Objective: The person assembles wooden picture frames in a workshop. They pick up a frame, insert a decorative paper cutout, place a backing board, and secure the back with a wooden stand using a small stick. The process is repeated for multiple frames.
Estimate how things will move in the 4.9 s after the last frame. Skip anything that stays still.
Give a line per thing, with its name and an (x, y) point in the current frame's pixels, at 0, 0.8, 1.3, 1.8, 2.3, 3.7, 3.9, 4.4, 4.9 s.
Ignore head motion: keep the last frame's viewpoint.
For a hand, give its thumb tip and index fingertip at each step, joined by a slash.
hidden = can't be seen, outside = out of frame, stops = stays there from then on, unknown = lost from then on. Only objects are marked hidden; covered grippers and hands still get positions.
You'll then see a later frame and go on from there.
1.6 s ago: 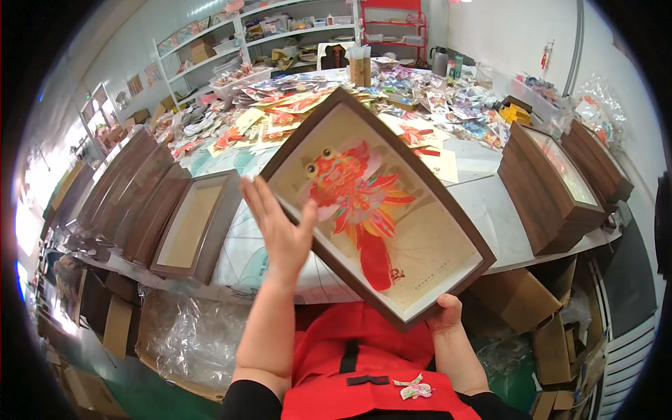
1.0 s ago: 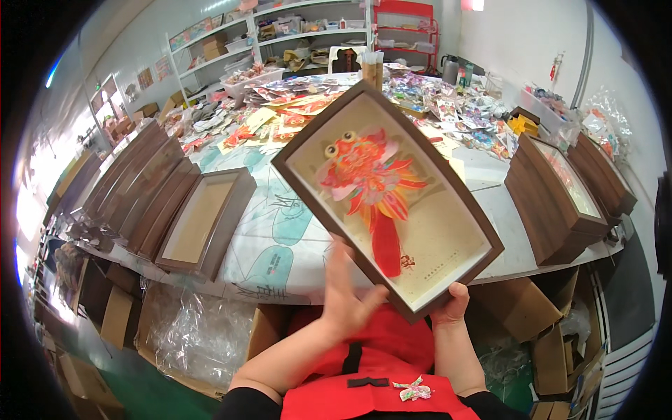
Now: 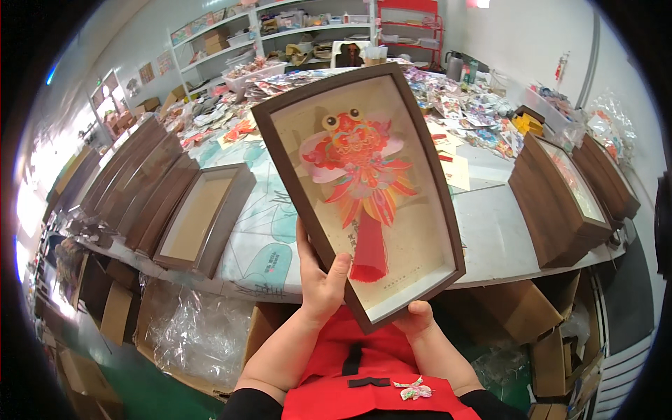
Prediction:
wooden picture frame with red goldfish cutout: (365, 191) (584, 164) (577, 170) (574, 172) (569, 192) stops
left hand: (347, 253)/(303, 215) (301, 270)/(290, 243) (297, 277)/(290, 257) (299, 278)/(293, 259) (299, 277)/(294, 255) (324, 273)/(322, 243) (385, 232)/(375, 213) (488, 267)/(487, 268) (522, 287)/(519, 289)
right hand: (411, 306)/(388, 270) (621, 219)/(610, 210) (615, 196)/(606, 199) (614, 217)/(599, 232) (467, 251)/(480, 240) (478, 287)/(480, 286) (532, 322)/(530, 324) outside unknown

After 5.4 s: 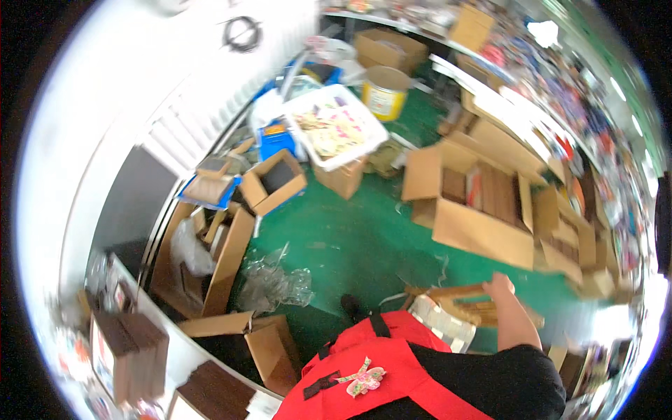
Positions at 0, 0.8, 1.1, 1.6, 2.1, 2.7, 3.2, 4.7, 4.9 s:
wooden picture frame with red goldfish cutout: (189, 409) (212, 413) (225, 419) outside (225, 291) (410, 147) (445, 172) (460, 160) (463, 167)
wooden chair with checkered cushion: (457, 315) hidden hidden hidden hidden (498, 307) stops
left hand: outside/(234, 419) outside outside outside (241, 357)/(242, 341) (351, 168)/(355, 171) (314, 193)/(315, 196) (387, 193)/(383, 196) (382, 199)/(378, 202)
right hand: (483, 285)/(493, 282) (185, 387)/(186, 375) (218, 402)/(219, 386) (214, 402)/(205, 385) (282, 283)/(261, 240) (461, 170)/(451, 169) (458, 191)/(480, 193) (448, 176)/(471, 176) (452, 183)/(474, 182)

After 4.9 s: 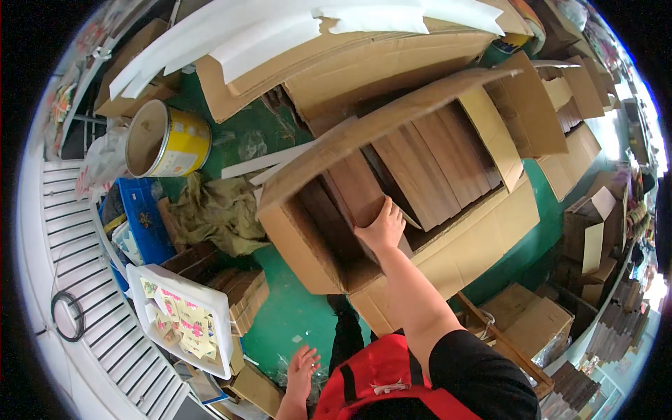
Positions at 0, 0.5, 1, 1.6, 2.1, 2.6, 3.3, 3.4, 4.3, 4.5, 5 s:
wooden picture frame with red goldfish cutout: (359, 197) (380, 192) (373, 196) (386, 191) hidden hidden hidden hidden hidden hidden hidden
left hand: (311, 358)/(307, 347) (312, 363)/(309, 355) (309, 372)/(307, 364) (309, 407)/(306, 400) outside outside outside outside outside outside outside
right hand: (360, 228)/(390, 196) (375, 215)/(399, 187) (380, 220)/(382, 185) (391, 339)/(388, 324) (371, 276)/(365, 266) (317, 396)/(308, 391) outside outside outside outside outside/(405, 413)

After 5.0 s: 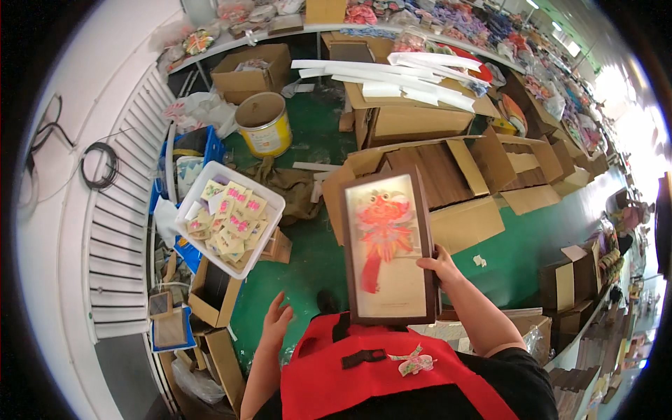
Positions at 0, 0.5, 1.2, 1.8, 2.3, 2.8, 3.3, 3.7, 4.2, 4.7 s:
pair of wooden goldfish picture frames: (388, 248) (398, 209) (383, 172) (383, 169) (391, 181) (391, 183) (391, 185) (391, 185) hidden hidden
left hand: (290, 310)/(280, 294) (270, 312)/(267, 308) (287, 310)/(284, 310) (293, 291)/(288, 293) (295, 286)/(290, 288) (302, 275)/(300, 281) (304, 269)/(302, 271) (280, 313)/(280, 312) (314, 399)/(308, 400) outside
right hand: (417, 262)/(421, 248) (407, 220)/(426, 218) (385, 186)/(404, 185) (385, 183)/(404, 181) (380, 197)/(400, 188) (381, 203)/(398, 187) (379, 210)/(390, 203) (380, 290)/(383, 289) (376, 247)/(373, 245) (347, 308)/(342, 304)

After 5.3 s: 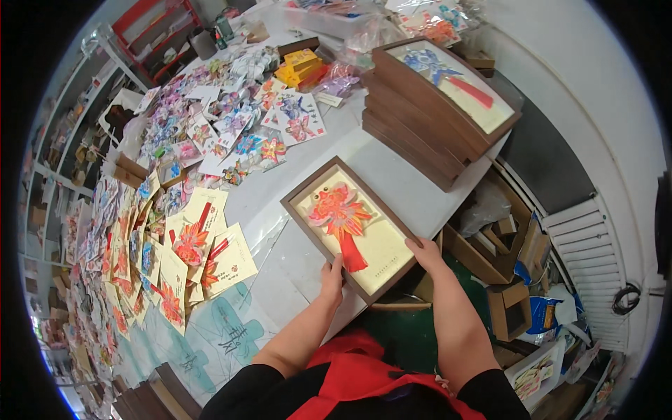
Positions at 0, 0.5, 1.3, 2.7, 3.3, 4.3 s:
wooden picture frame with red goldfish cutout: (351, 228) (358, 258) (545, 360) (523, 415) (508, 419) outside
pair of wooden goldfish picture frames: hidden hidden (537, 385) outside outside outside
left hand: (340, 254)/(337, 256) (330, 280)/(325, 279) (487, 332)/(490, 315) (528, 391)/(526, 386) (517, 405)/(516, 398) outside/(496, 417)
right hand: (410, 242)/(414, 238) (386, 287)/(389, 280) (515, 400)/(521, 370) outside outside outside

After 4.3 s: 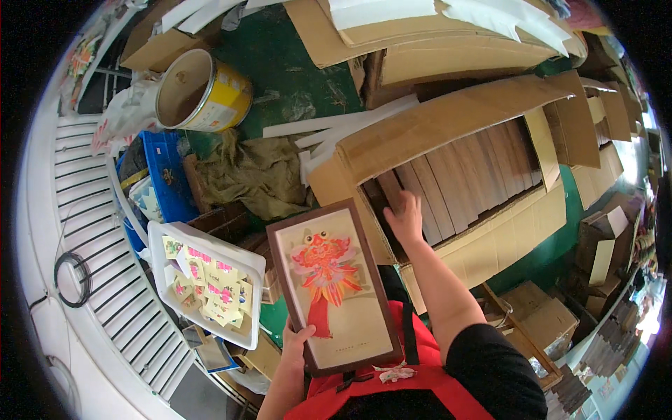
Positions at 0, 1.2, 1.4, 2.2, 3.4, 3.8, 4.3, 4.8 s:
wooden picture frame with red goldfish cutout: (332, 288) (452, 268) (458, 254) (381, 209) (386, 212) (386, 212) (386, 212) hidden
left hand: (314, 328)/(305, 309) (372, 211)/(367, 209) (373, 174)/(367, 184) (354, 158)/(362, 170) (334, 266)/(334, 258) (297, 274)/(298, 264) (364, 305)/(362, 308) (508, 368)/(508, 349)
right hand: (387, 214)/(397, 196) (456, 320)/(457, 296) (450, 314)/(457, 291) (397, 270)/(408, 224) (403, 294)/(406, 282) (395, 353)/(398, 346) (393, 380)/(398, 375) (381, 412)/(384, 409)

